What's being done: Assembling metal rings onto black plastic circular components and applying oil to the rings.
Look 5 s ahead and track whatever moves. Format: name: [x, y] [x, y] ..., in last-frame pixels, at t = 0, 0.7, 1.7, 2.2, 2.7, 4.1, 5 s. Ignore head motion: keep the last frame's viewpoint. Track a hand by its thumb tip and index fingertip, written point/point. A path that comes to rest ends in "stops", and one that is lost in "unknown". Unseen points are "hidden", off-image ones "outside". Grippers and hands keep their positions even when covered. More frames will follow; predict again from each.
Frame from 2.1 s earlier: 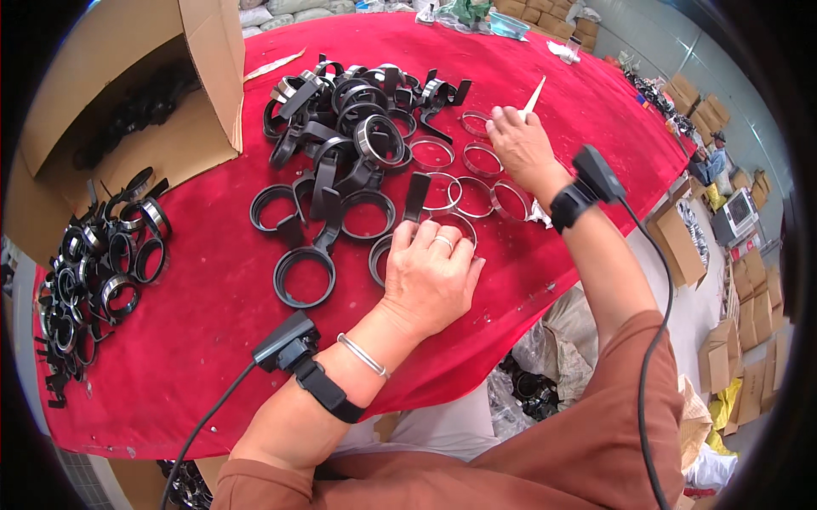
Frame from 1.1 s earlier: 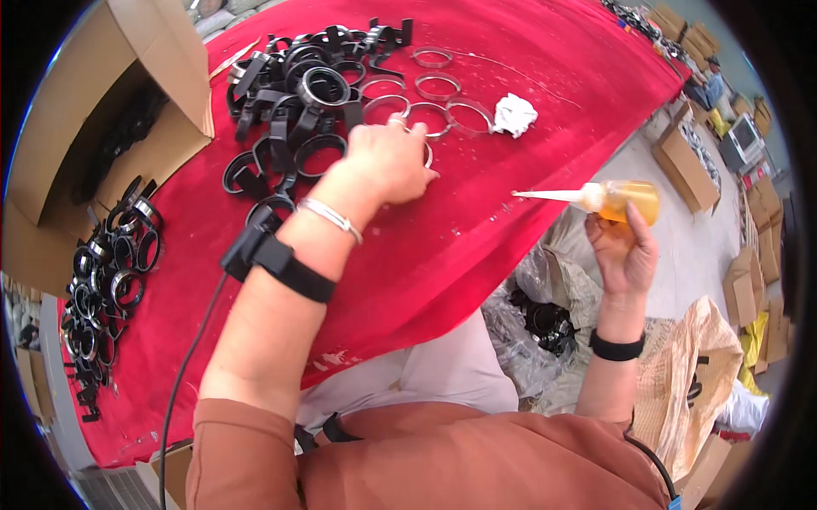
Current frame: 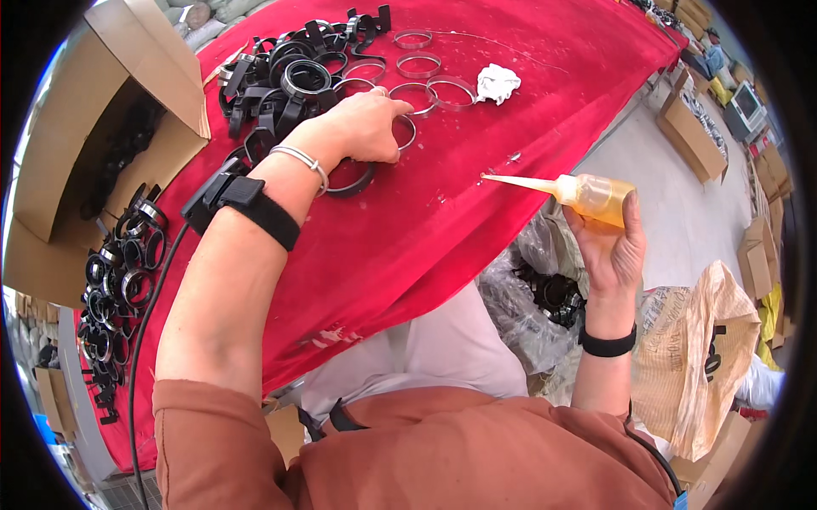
oil squeeze bottle: [592, 198] [604, 209] [590, 222] [681, 210] [651, 210] [584, 177] [625, 184]
silver metal ring: [393, 133] [431, 156] [438, 164] [412, 160] [402, 168] stops
silver metal ring: [412, 99] [412, 99] [412, 99] [412, 99] [414, 98] [457, 122] [406, 111]
left hand: [390, 158]/[406, 108] [423, 138]/[451, 129] [433, 144]/[458, 138] [427, 187]/[417, 128] [431, 115]/[415, 78] [461, 95]/[473, 102] [465, 106]/[446, 75]
right hand: [630, 197]/[609, 180] [616, 242]/[658, 158] [599, 269]/[636, 187] [710, 230]/[692, 194] [683, 224]/[659, 191] [598, 181]/[591, 156] [649, 191]/[635, 174]

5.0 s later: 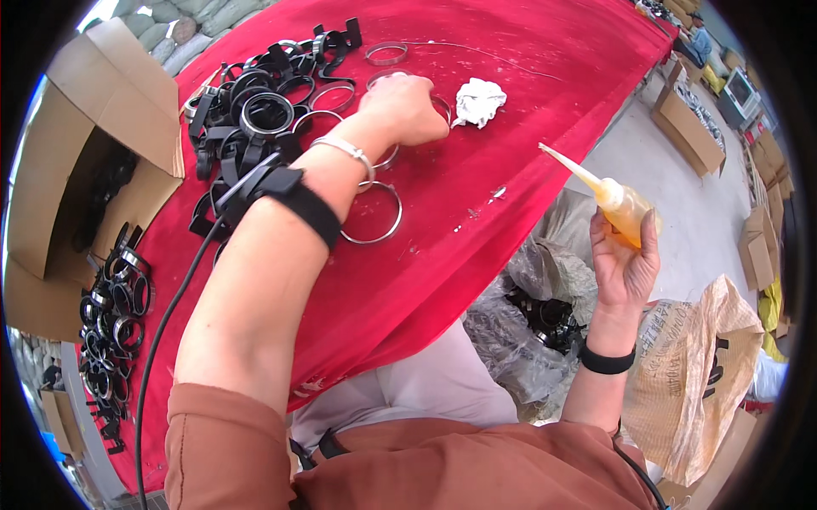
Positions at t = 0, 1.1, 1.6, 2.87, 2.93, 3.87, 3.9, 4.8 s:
oil squeeze bottle: [624, 210] [614, 195] [609, 193] [598, 158] [596, 159] [619, 176] [619, 176] [636, 188]
crumpled white tissue: [479, 102] [479, 102] [479, 102] [515, 107] [517, 103] [536, 145] [530, 139] [549, 106]
silver metal ring: [429, 113] [485, 154] [479, 154] [451, 180] stops
left hand: [442, 130]/[421, 93] [490, 132]/[500, 136] [487, 129]/[491, 139] [493, 88]/[495, 93] [495, 85]/[501, 88] [530, 105]/[527, 139] [522, 98]/[520, 132] [537, 95]/[534, 111]
right hand: [652, 219]/[636, 197] [612, 200]/[644, 166] [622, 194]/[614, 171] [615, 153]/[606, 147] [613, 154]/[604, 148] [637, 168]/[624, 161] [638, 168]/[625, 161] [660, 190]/[650, 180]

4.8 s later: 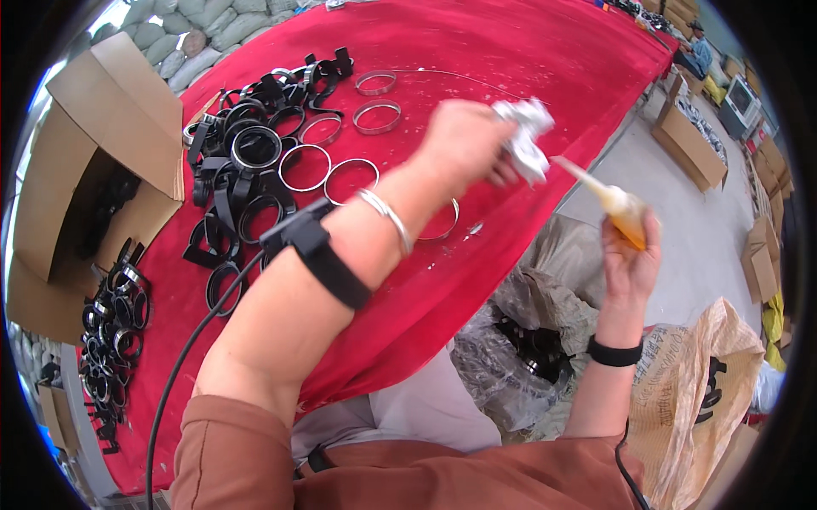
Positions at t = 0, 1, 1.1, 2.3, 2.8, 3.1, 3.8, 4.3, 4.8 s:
oil squeeze bottle: [624, 214] [621, 190] [612, 190] [571, 196] [610, 218] [656, 251] [636, 258] [621, 240] [556, 187]
crumpled white tissue: [525, 136] [448, 118] stops
silver metal ring: [377, 117] [400, 108] [407, 125] [411, 162] [415, 155] [387, 148] stops
silver metal ring: [320, 130] [320, 130] [320, 130] [320, 130] [320, 130] [320, 130] [324, 135] [334, 116] [370, 163]
left hand: [513, 126]/[512, 142] [395, 65]/[413, 77] [404, 81]/[426, 94] [417, 134]/[433, 139] [468, 133]/[441, 154] [561, 222]/[533, 264] [353, 138]/[325, 135] [352, 110]/[339, 97] [379, 133]/[405, 145]
right hand: [649, 216]/[639, 205] [644, 195]/[638, 168] [633, 197]/[632, 167] [581, 225]/[597, 161] [636, 221]/[612, 198] [677, 258]/[654, 224] [653, 277]/[644, 239] [649, 249]/[630, 220] [548, 203]/[592, 151]

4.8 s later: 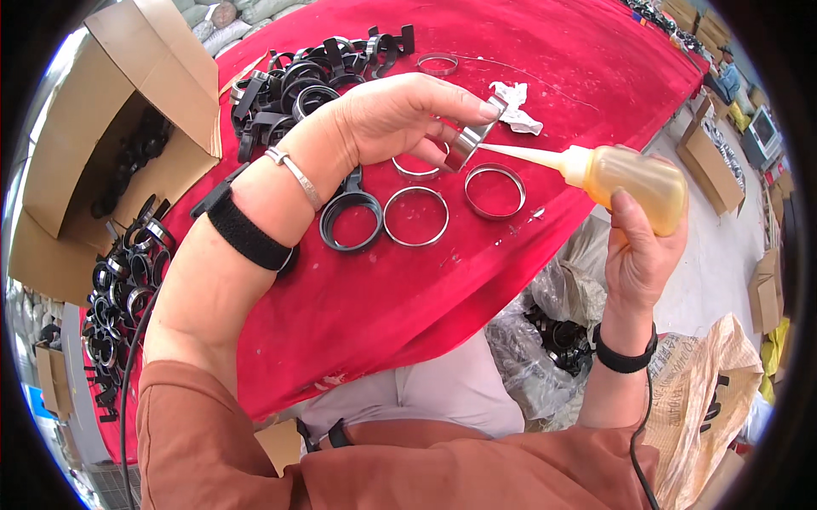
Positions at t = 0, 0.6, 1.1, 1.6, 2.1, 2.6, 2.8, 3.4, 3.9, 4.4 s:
oil squeeze bottle: [624, 184] [604, 183] [636, 210] [639, 214] [650, 223] [601, 236] [572, 253] [519, 229] [620, 229] [627, 222]
silver metal ring: [475, 133] [483, 137] [432, 99] stops
silver metal ring: [372, 134] [372, 134] [372, 134] [369, 141] [385, 110] [393, 168] [377, 185] [329, 214] [228, 317] hidden
left hand: [487, 107]/[497, 124] [488, 114]/[493, 121] [439, 107]/[413, 75] [364, 162]/[375, 114] [367, 146]/[379, 99] [368, 216]/[433, 117] [352, 235]/[423, 126] [316, 262]/[376, 153] [243, 321]/[236, 262] [452, 73]/[420, 63]
right hand: [619, 196]/[653, 159] [605, 194]/[626, 157] [652, 212]/[643, 195] [653, 219]/[645, 200] [666, 230]/[657, 207] [585, 264]/[641, 198] [530, 281]/[621, 205] [530, 236]/[536, 193] [642, 234]/[631, 208] [650, 230]/[639, 204]

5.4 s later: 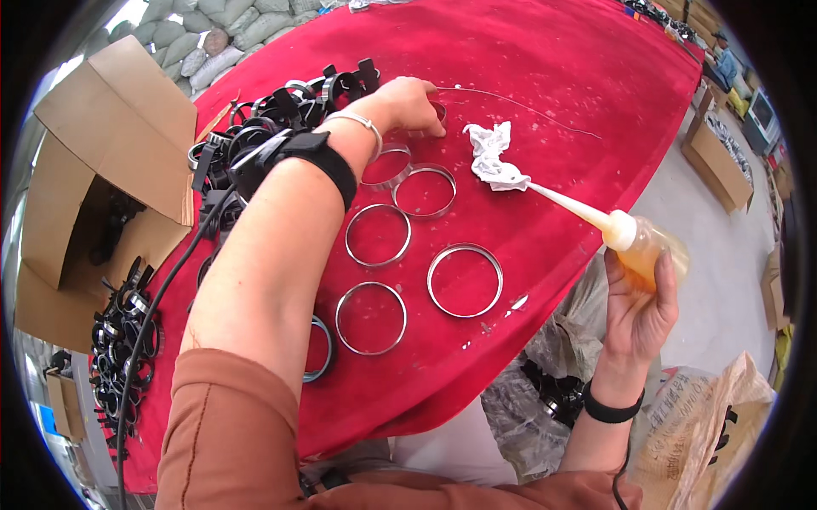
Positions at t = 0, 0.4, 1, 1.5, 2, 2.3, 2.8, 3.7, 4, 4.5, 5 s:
oil squeeze bottle: [637, 246] [638, 220] [652, 310] [620, 263] [582, 434] [601, 447] [643, 232] [526, 174] [492, 203] stops
silver metal ring: [428, 117] [464, 143] [457, 217] [431, 237] [414, 240] [395, 246] [153, 321] [176, 440] [208, 478] [227, 494] [249, 444]
left hand: [440, 141]/[433, 92] [478, 110]/[494, 127] [497, 190]/[505, 187] [434, 233]/[493, 168] [437, 217]/[479, 183] [423, 202]/[456, 190] [103, 315]/[208, 217] [141, 401]/[194, 406] [170, 439]/[224, 442] [205, 441]/[243, 447] [234, 352]/[233, 342]

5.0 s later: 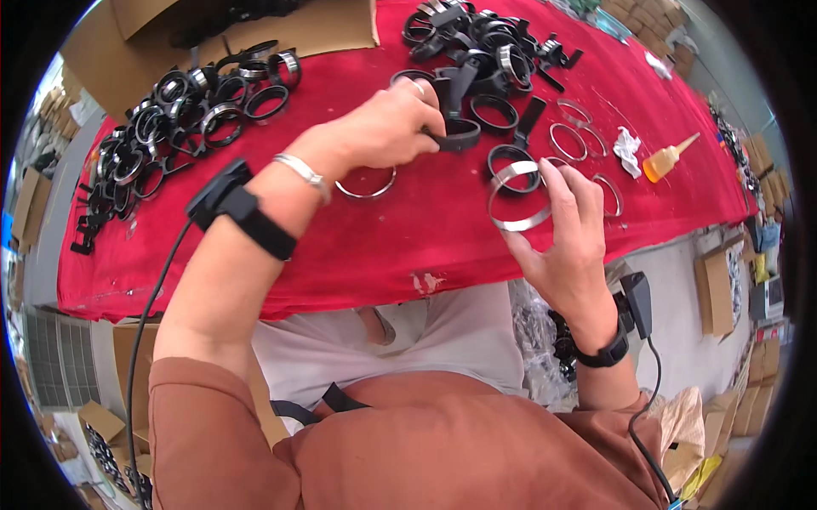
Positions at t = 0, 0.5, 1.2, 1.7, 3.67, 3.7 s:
silver metal ring: [521, 195] [473, 187] [275, 239] [293, 239] [212, 128] [211, 127]
black plastic ring holder: [452, 133] [327, 74] [317, 220] [316, 233] [213, 132] [212, 131]
left hand: [426, 146]/[431, 138] [272, 54]/[320, 42] [277, 157]/[316, 189] [286, 163]/[349, 208] [266, 151]/[264, 123] [274, 151]/[270, 122]
right hand: [523, 231]/[546, 164] [487, 219]/[511, 137] [376, 243]/[305, 156] [363, 248]/[304, 179] [430, 117]/[425, 85] [428, 112]/[424, 86]

